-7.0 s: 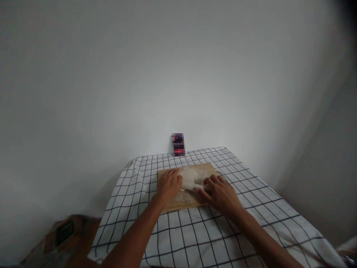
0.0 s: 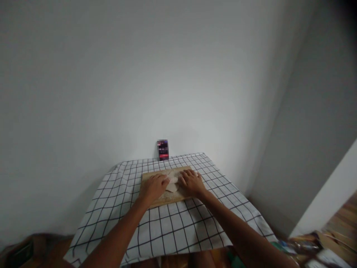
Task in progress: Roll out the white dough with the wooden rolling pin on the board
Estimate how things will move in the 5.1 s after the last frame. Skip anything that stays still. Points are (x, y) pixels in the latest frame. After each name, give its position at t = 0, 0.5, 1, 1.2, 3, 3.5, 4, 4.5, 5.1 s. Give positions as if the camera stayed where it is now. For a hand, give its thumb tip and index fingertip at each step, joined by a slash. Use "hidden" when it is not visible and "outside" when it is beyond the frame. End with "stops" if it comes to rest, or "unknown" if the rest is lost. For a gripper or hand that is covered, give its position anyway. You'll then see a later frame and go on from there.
wooden rolling pin: (173, 180) (175, 179) (173, 180) (172, 181) (169, 174) (168, 175) (168, 176) (170, 181) (170, 182)
right hand: (180, 177)/(180, 175) (187, 170)/(194, 178) (181, 171)/(179, 170) (179, 174)/(176, 168) (174, 164)/(175, 167) (176, 167)/(176, 171) (176, 172)/(176, 174) (182, 177)/(179, 171) (182, 178)/(177, 172)

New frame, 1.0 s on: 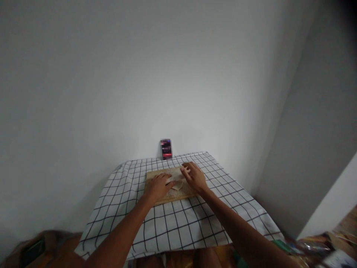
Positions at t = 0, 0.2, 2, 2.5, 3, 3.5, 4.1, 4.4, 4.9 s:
right hand: (184, 169)/(182, 168) (182, 172)/(179, 166) (178, 163)/(178, 166) (179, 166)/(179, 169) (180, 170)/(180, 172) (186, 175)/(183, 169) stops

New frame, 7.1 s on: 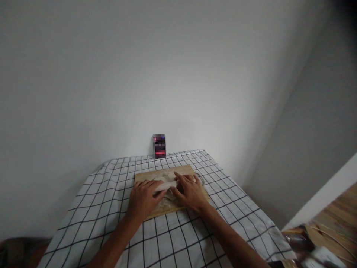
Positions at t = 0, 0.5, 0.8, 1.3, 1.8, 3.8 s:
wooden rolling pin: (167, 185) (168, 186) (170, 181) (169, 180) (164, 177) (167, 179)
left hand: (164, 190)/(163, 184) (163, 191)/(163, 184) (167, 186)/(167, 181) (164, 177)/(163, 173) (155, 172)/(155, 169) (159, 177)/(160, 174)
right hand: (172, 188)/(174, 173) (178, 182)/(176, 175) (181, 173)/(178, 176) (174, 169)/(171, 168) (170, 164)/(168, 165) (175, 172)/(174, 170)

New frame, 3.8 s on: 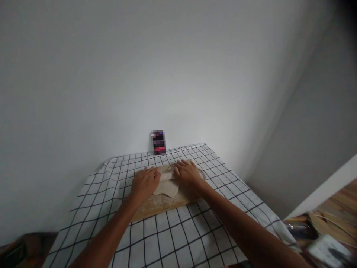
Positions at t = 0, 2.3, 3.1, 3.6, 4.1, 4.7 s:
left hand: (158, 175)/(159, 171) (157, 179)/(157, 175) (160, 175)/(158, 172) (156, 165)/(155, 169) unknown
right hand: (175, 169)/(173, 166) (177, 170)/(177, 171) (176, 168)/(175, 169) (169, 156)/(170, 160) (169, 161)/(169, 163) (175, 171)/(178, 172)

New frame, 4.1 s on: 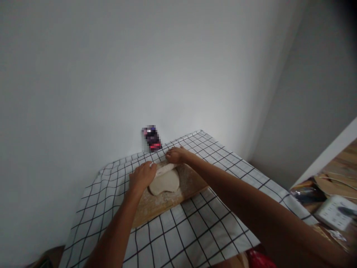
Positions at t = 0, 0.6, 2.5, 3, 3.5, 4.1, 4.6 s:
wooden rolling pin: (164, 169) (166, 176) (171, 181) (171, 187) (166, 179) stops
right hand: (166, 156)/(168, 158) (172, 166)/(177, 167) (181, 173)/(181, 175) (180, 190)/(182, 177) (171, 164)/(170, 164) (176, 169)/(174, 168) (176, 168)/(174, 167)

